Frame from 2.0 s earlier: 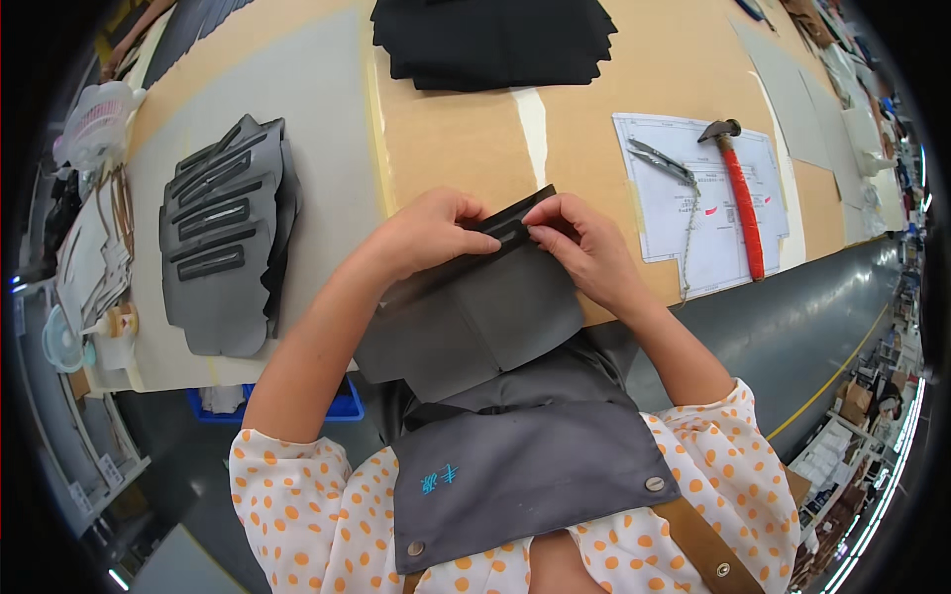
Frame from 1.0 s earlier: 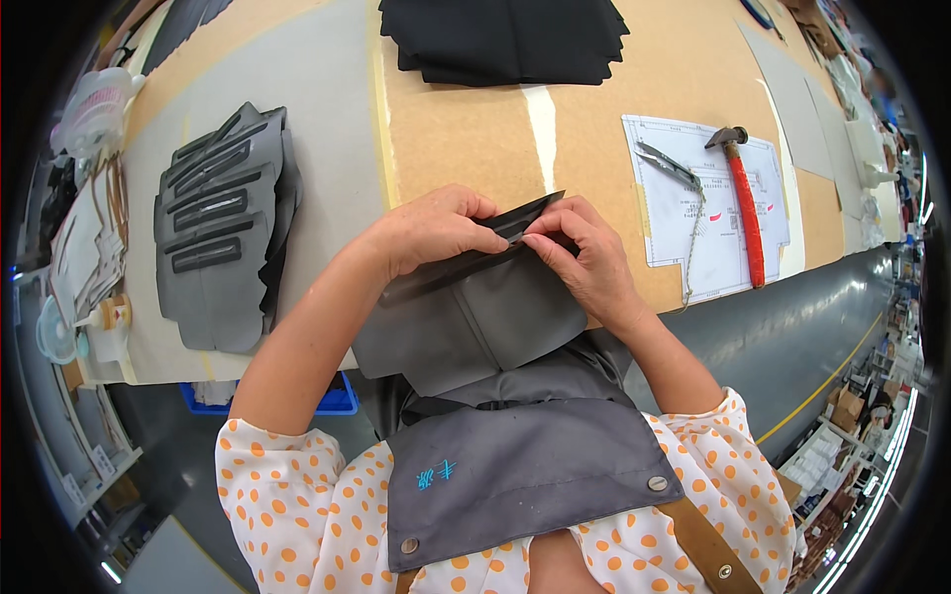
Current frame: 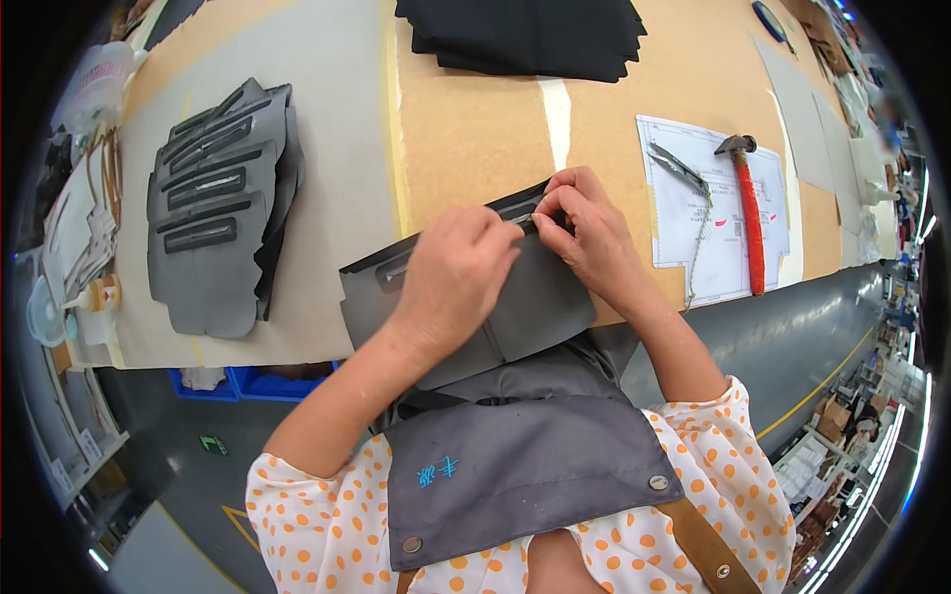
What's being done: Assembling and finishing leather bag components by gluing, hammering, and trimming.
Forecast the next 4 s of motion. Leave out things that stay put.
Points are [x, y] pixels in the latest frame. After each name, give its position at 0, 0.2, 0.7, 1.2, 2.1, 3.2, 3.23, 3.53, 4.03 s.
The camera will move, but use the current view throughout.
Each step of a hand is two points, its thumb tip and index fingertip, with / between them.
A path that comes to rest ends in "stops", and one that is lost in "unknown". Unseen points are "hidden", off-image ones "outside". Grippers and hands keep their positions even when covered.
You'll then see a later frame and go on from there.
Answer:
left hand: [505, 249]/[509, 228] [507, 264]/[512, 248] [511, 265]/[515, 250] [512, 263]/[516, 248] [511, 267]/[518, 252] [363, 256]/[348, 243] [366, 256]/[350, 245] [382, 261]/[359, 256] [391, 244]/[362, 213]
right hand: [542, 220]/[550, 214] [544, 216]/[551, 211] [547, 217]/[555, 212] [542, 219]/[552, 215] [551, 214]/[559, 209] [548, 200]/[564, 183] [546, 201]/[562, 183] [545, 202]/[561, 187] [534, 219]/[532, 198]

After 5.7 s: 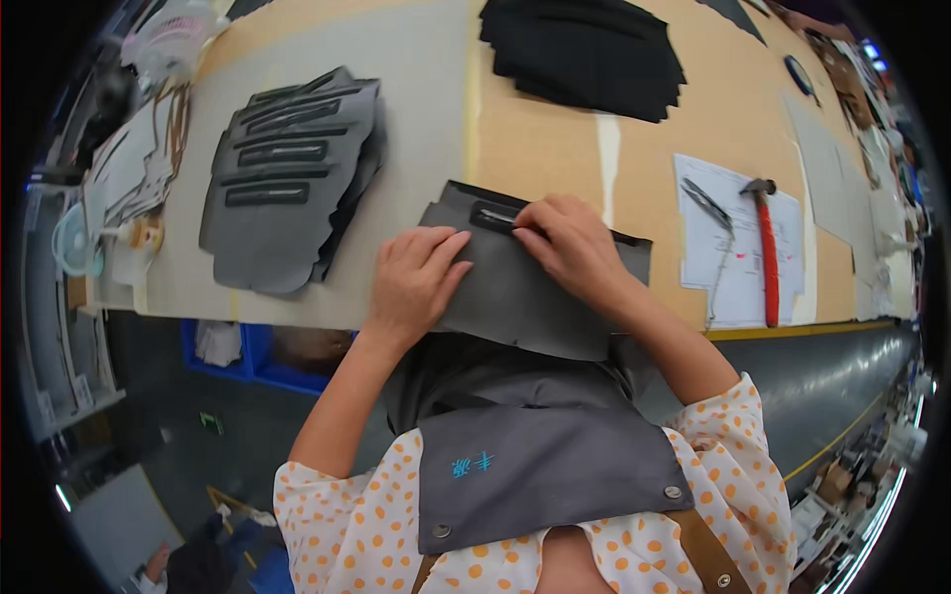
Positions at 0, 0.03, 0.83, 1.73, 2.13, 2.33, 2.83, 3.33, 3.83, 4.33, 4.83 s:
grey leather panel with zipper slot: [532, 273] [530, 274] [530, 284] [528, 284] [528, 285] [527, 287] [526, 289] [499, 289] [499, 289] [499, 293] [497, 284]
left hand: [459, 264]/[461, 234] [461, 264]/[464, 233] [462, 278]/[473, 239] [457, 275]/[475, 232] [448, 280]/[469, 236] [443, 283]/[466, 239] [439, 286]/[461, 242] [436, 275]/[451, 236] [436, 279]/[457, 241] [441, 293]/[466, 255] [453, 291]/[481, 253]
right hand: [516, 238]/[523, 228] [521, 237]/[527, 227] [505, 247]/[493, 234] [516, 265]/[490, 235] [513, 266]/[487, 235] [511, 267]/[487, 238] [510, 268]/[486, 240] [482, 265]/[463, 244] [501, 261]/[481, 247] [511, 269]/[485, 252] [525, 276]/[500, 257]

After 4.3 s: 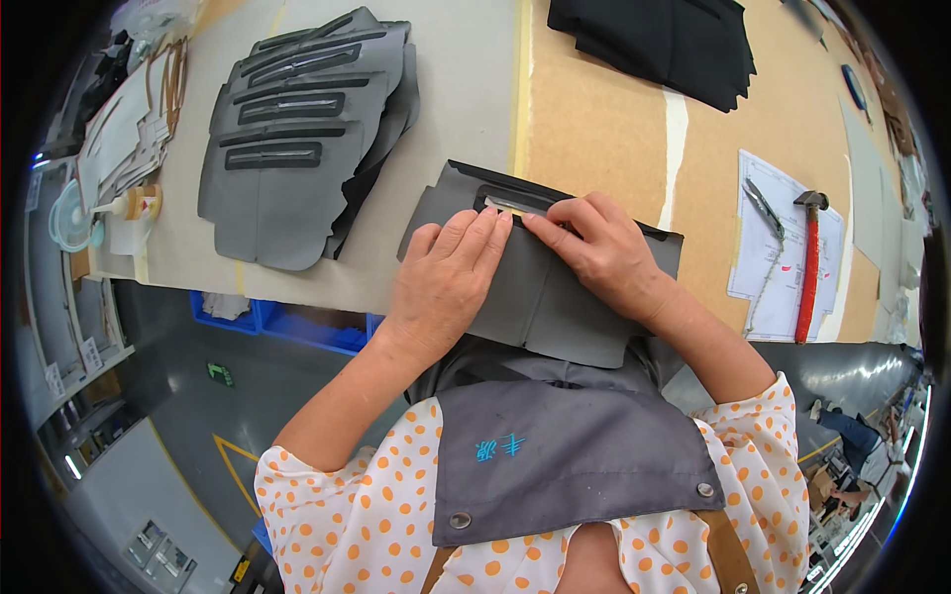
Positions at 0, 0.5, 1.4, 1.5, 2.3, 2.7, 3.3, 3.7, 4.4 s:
left hand: [477, 261]/[511, 220] [491, 260]/[529, 221] [488, 261]/[528, 217] [489, 267]/[535, 226] [515, 273]/[544, 226] [517, 275]/[554, 232] [524, 283]/[558, 244] [528, 283]/[559, 243] [533, 287]/[564, 248]
right hand: [560, 242]/[534, 220] [573, 251]/[550, 227] [577, 242]/[566, 226] [579, 248]/[566, 231] [586, 252]/[575, 227] [595, 259]/[573, 237] [601, 265]/[583, 244] [601, 270]/[579, 245] [608, 270]/[592, 245]

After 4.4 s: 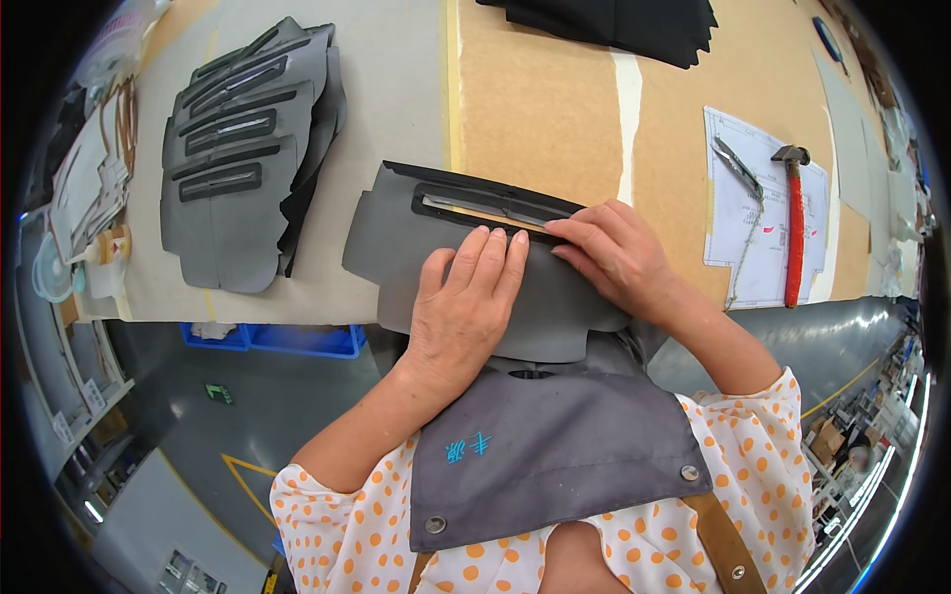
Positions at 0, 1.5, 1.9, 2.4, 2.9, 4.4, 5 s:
left hand: [492, 280]/[519, 236] [518, 286]/[548, 242] [520, 287]/[553, 246] [528, 288]/[561, 246] [532, 292]/[567, 252] [523, 292]/[556, 252] [455, 273]/[484, 228]
right hand: [570, 252]/[548, 229] [591, 261]/[571, 243] [590, 263]/[582, 242] [604, 263]/[592, 241] [615, 284]/[586, 252] [616, 283]/[586, 253] [532, 270]/[518, 240]

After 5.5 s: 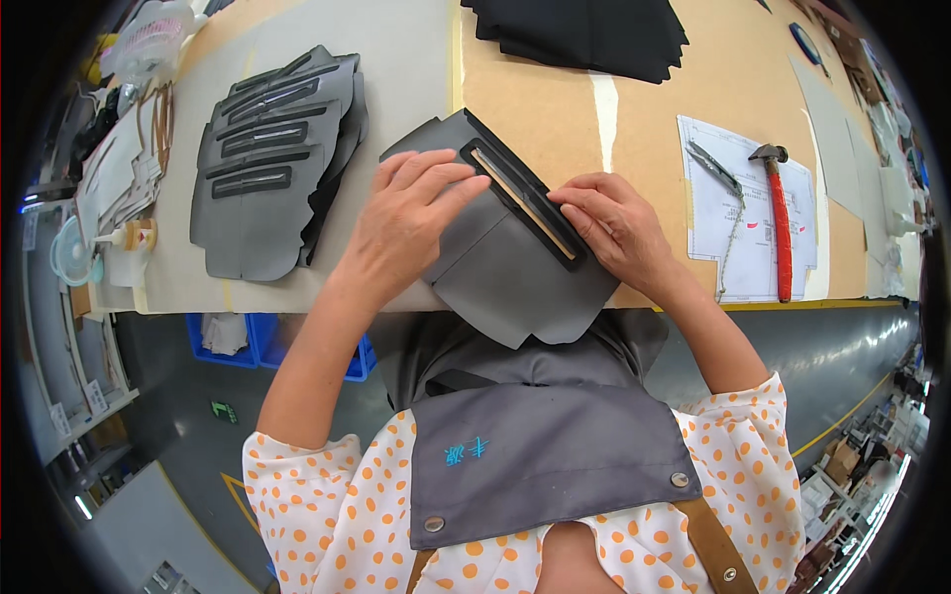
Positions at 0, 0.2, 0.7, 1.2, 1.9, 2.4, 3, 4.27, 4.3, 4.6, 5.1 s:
grey leather panel with zipper slot: [496, 232] [495, 230] [445, 218] [447, 220] [476, 176] [504, 174] [529, 183] [537, 181] [536, 179] [526, 185] [526, 186]
left hand: [434, 209]/[482, 178] [449, 230]/[490, 193] [416, 207]/[460, 185] [431, 248]/[480, 205] [391, 223]/[446, 168] [441, 275]/[447, 241] [442, 269]/[450, 230] [448, 265]/[455, 225] [452, 263]/[459, 223] [451, 269]/[455, 227] [450, 272]/[453, 228]
right hand: [568, 211]/[558, 197] [564, 223]/[553, 204] [535, 260]/[522, 237] [536, 211]/[511, 188] [556, 201]/[543, 187] [500, 223]/[505, 216] [485, 244]/[490, 232] [487, 231]/[485, 221] [492, 226]/[490, 218] [490, 234]/[481, 223] [502, 243]/[473, 226]

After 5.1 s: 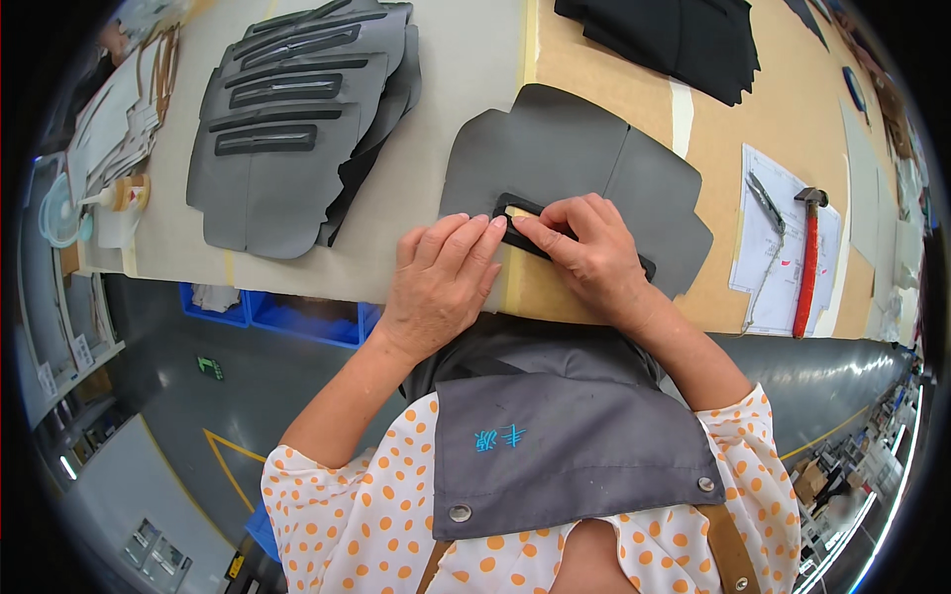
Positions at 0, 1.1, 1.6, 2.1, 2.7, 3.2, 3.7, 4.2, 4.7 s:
left hand: [487, 265]/[499, 220] [444, 254]/[495, 217] [460, 259]/[505, 217] [464, 263]/[507, 223] [474, 272]/[510, 231] [467, 276]/[510, 235] [467, 277]/[514, 245] [487, 285]/[524, 245] [485, 290]/[535, 255]
right hand: [548, 243]/[521, 221] [544, 249]/[519, 219] [541, 253]/[517, 220] [562, 258]/[537, 235] [562, 261]/[560, 246] [571, 260]/[542, 242] [573, 269]/[542, 248] [574, 263]/[571, 247] [590, 276]/[564, 254]

